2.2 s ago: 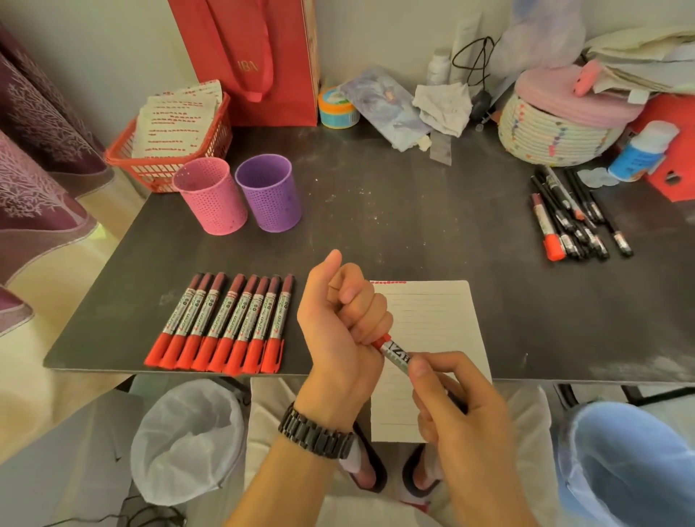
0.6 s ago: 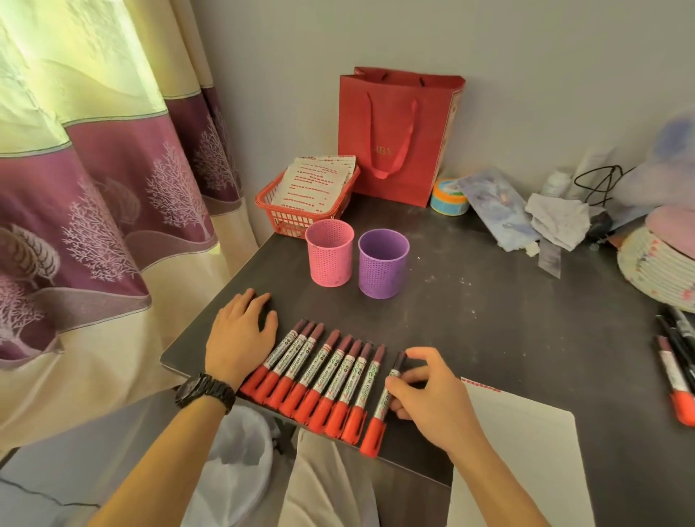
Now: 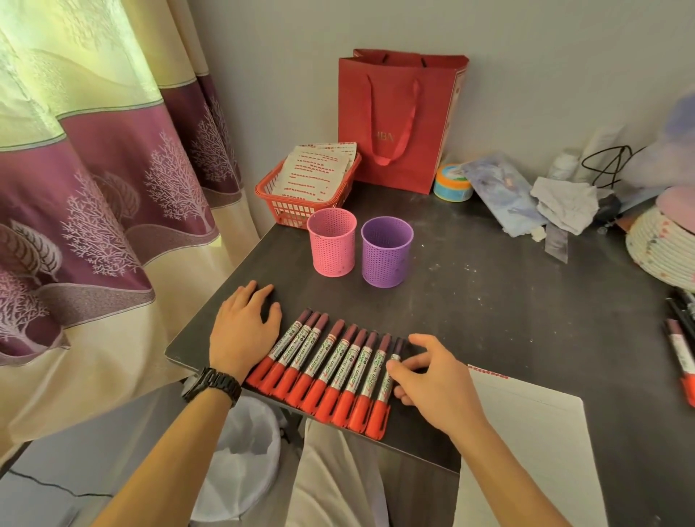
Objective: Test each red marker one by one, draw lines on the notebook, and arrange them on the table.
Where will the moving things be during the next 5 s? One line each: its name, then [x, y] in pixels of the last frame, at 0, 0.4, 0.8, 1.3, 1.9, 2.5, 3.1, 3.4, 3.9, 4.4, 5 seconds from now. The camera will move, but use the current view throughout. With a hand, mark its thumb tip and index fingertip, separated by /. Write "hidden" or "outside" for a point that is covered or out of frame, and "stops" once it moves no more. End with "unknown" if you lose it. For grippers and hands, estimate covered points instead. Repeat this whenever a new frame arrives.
red marker with maroon end: [683, 360] [683, 360] [683, 360] [683, 360] [630, 339] [566, 400] [561, 474] [583, 430] [614, 372] [572, 379] [571, 377]
red marker cap: [691, 389] [691, 389] [691, 389] [691, 389] [613, 398] [521, 409] [517, 411] [514, 413] [511, 415] [516, 430] [514, 428]
left hand: [276, 302]/[268, 284] [276, 303]/[269, 285] [335, 294]/[347, 278] [652, 377]/[683, 369] [631, 346]/[628, 341] [520, 387]/[539, 411] [539, 438]/[520, 483] [557, 451]/[545, 495] [541, 432]/[514, 415] [523, 431]/[518, 414] [525, 429]/[515, 421]
right hand: [387, 360]/[405, 333] [405, 365]/[418, 347] [584, 413]/[585, 399] [640, 450]/[637, 430] [638, 455]/[639, 436] [631, 397]/[586, 382] [613, 418]/[631, 485] [661, 407]/[682, 480] [681, 351]/[588, 359] [542, 360]/[549, 379] [544, 356]/[547, 376]

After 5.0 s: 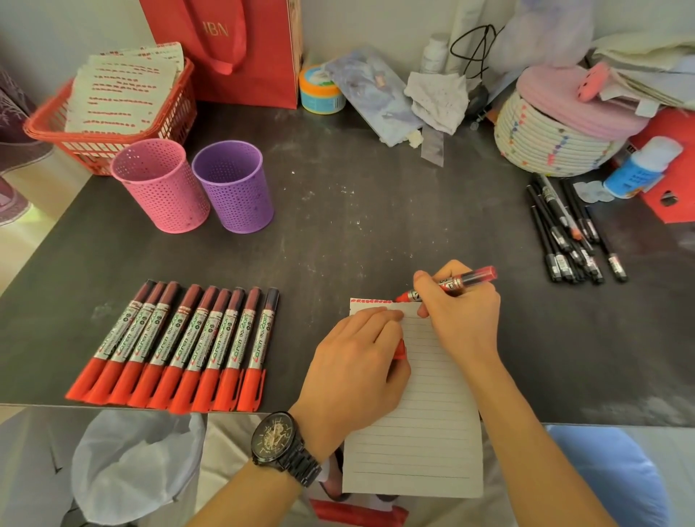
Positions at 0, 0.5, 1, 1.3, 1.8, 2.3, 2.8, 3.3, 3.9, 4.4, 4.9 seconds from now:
red marker with maroon end: [447, 285] [447, 285] [447, 285] [448, 286] [454, 286] [454, 285] [508, 297] [519, 430] [454, 473] [426, 468] [405, 422]
red marker cap: [399, 350] [399, 350] [398, 350] [398, 351] [399, 349] [397, 350] [394, 336] [356, 392] [386, 458] [369, 441] [367, 378]
left hand: [404, 351]/[397, 344] [407, 352]/[401, 344] [406, 351]/[399, 346] [406, 352]/[399, 347] [406, 351]/[400, 344] [410, 353]/[404, 344] [413, 346]/[405, 316] [378, 400]/[358, 365] [413, 470]/[412, 427] [399, 466]/[404, 424] [298, 232]/[368, 262]
right hand: [420, 271]/[423, 291] [418, 271]/[423, 291] [419, 273]/[424, 292] [419, 273]/[422, 293] [425, 273]/[431, 292] [425, 272]/[429, 293] [522, 288]/[483, 281] [534, 403]/[522, 432] [488, 449]/[452, 439] [445, 471]/[424, 462] [427, 422]/[389, 434]

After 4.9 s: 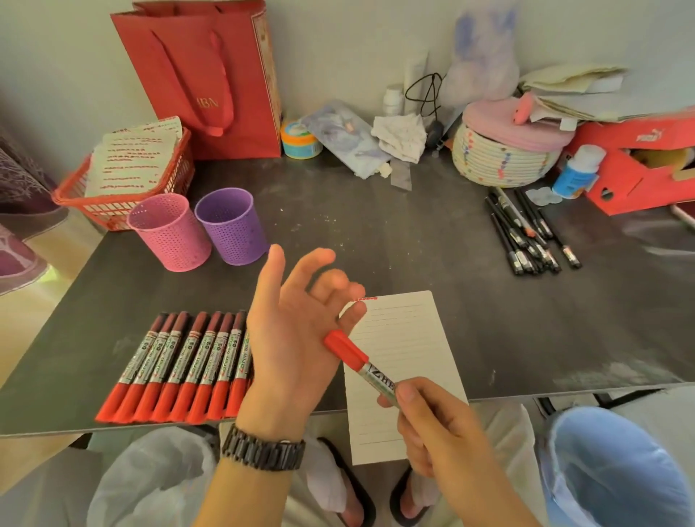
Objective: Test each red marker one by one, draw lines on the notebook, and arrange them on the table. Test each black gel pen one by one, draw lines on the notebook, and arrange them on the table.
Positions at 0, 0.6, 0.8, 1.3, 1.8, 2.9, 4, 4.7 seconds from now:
red marker with maroon end: [378, 378] [380, 408] [382, 415] [393, 379] [342, 334] [275, 355] [283, 340] [283, 340]
red marker cap: [345, 349] [361, 384] [366, 392] [351, 363] [323, 378] [277, 391] hidden hidden
left hand: [282, 244]/[338, 261] [307, 290]/[326, 340] [311, 295]/[330, 347] [341, 349]/[354, 345] [328, 392]/[320, 375] [259, 375]/[253, 329] [493, 272]/[490, 242] [512, 221]/[515, 215]
right hand: [403, 388]/[375, 406] [392, 426]/[380, 432] [391, 431]/[384, 438] [388, 387]/[385, 363] [345, 326]/[359, 309] [269, 342]/[277, 327] [512, 323]/[517, 305] [515, 319]/[517, 304]

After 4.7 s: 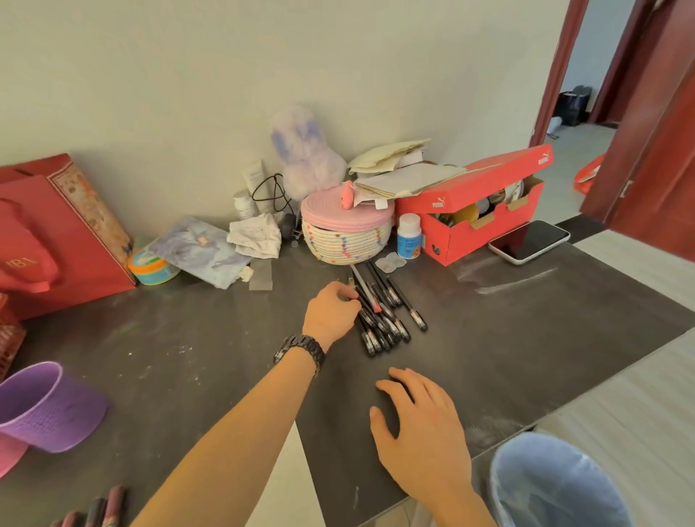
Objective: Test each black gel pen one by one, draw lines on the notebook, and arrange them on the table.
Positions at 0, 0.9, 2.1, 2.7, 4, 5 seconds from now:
black gel pen: [352, 286] [329, 431] [315, 375] [312, 377] [314, 375] [285, 407]
left hand: [357, 302]/[357, 297] [240, 519]/[234, 496] [227, 483]/[234, 456] [227, 482]/[233, 455] [226, 483]/[233, 453] [218, 476]/[221, 471]
right hand: [373, 411]/[376, 390] [307, 386]/[293, 444] [242, 403]/[250, 419] [240, 405]/[245, 424] [247, 403]/[255, 420] [278, 349]/[241, 416]

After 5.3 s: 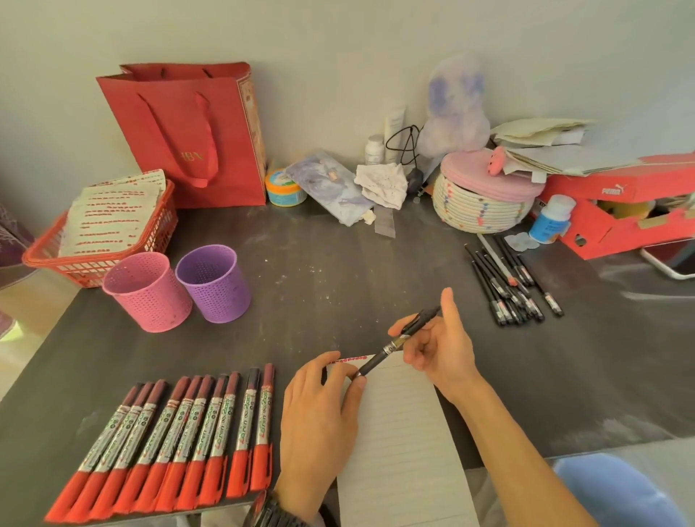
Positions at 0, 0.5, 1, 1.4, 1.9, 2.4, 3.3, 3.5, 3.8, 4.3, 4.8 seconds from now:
black gel pen: [395, 343] [413, 325] [637, 526] outside outside [578, 518] [578, 518] hidden hidden hidden hidden
gray gel pen with red cap: [498, 260] [498, 260] [498, 260] [498, 260] [498, 260] [498, 260] [498, 260] [498, 260] [498, 263] [497, 257] [374, 374]
left hand: [357, 383]/[354, 377] [364, 391]/[357, 380] [420, 382]/[414, 356] [610, 423]/[606, 382] [619, 413]/[619, 378] [617, 410]/[619, 377] [478, 376]/[484, 354] [391, 382]/[392, 348] [384, 385]/[377, 351] [385, 382]/[377, 344] [379, 380]/[399, 394]
right hand: [442, 289]/[387, 332] [454, 296]/[434, 309] outside outside outside outside [688, 453]/[690, 438] [593, 357]/[594, 347] [511, 285]/[517, 279] [517, 267]/[512, 279] [405, 436]/[391, 443]

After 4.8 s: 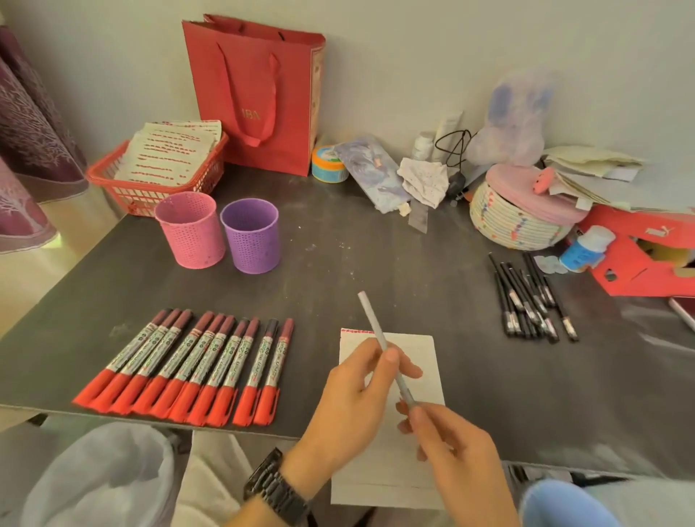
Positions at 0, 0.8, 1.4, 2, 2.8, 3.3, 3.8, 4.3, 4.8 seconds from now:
gray gel pen with red cap: [387, 349] [455, 380] [445, 309] [440, 317] [441, 317] [470, 340] [449, 358] [424, 353] [403, 352]
translucent red pen cap: hidden hidden hidden hidden hidden hidden [367, 354] [368, 359] [351, 360]
left hand: [396, 348]/[411, 367] [429, 391]/[366, 416] [402, 388]/[381, 374] [397, 380]/[380, 369] [380, 359]/[380, 367] [372, 347]/[379, 316] [377, 351]/[381, 337] [381, 355]/[384, 339] [372, 356]/[373, 342]
right hand: [409, 406]/[393, 410] [441, 363]/[420, 387] [413, 297]/[410, 304] [402, 306]/[411, 326] [405, 310]/[414, 326] [445, 322]/[438, 322] [433, 344]/[429, 352] [444, 337]/[430, 336] [431, 335]/[425, 353]

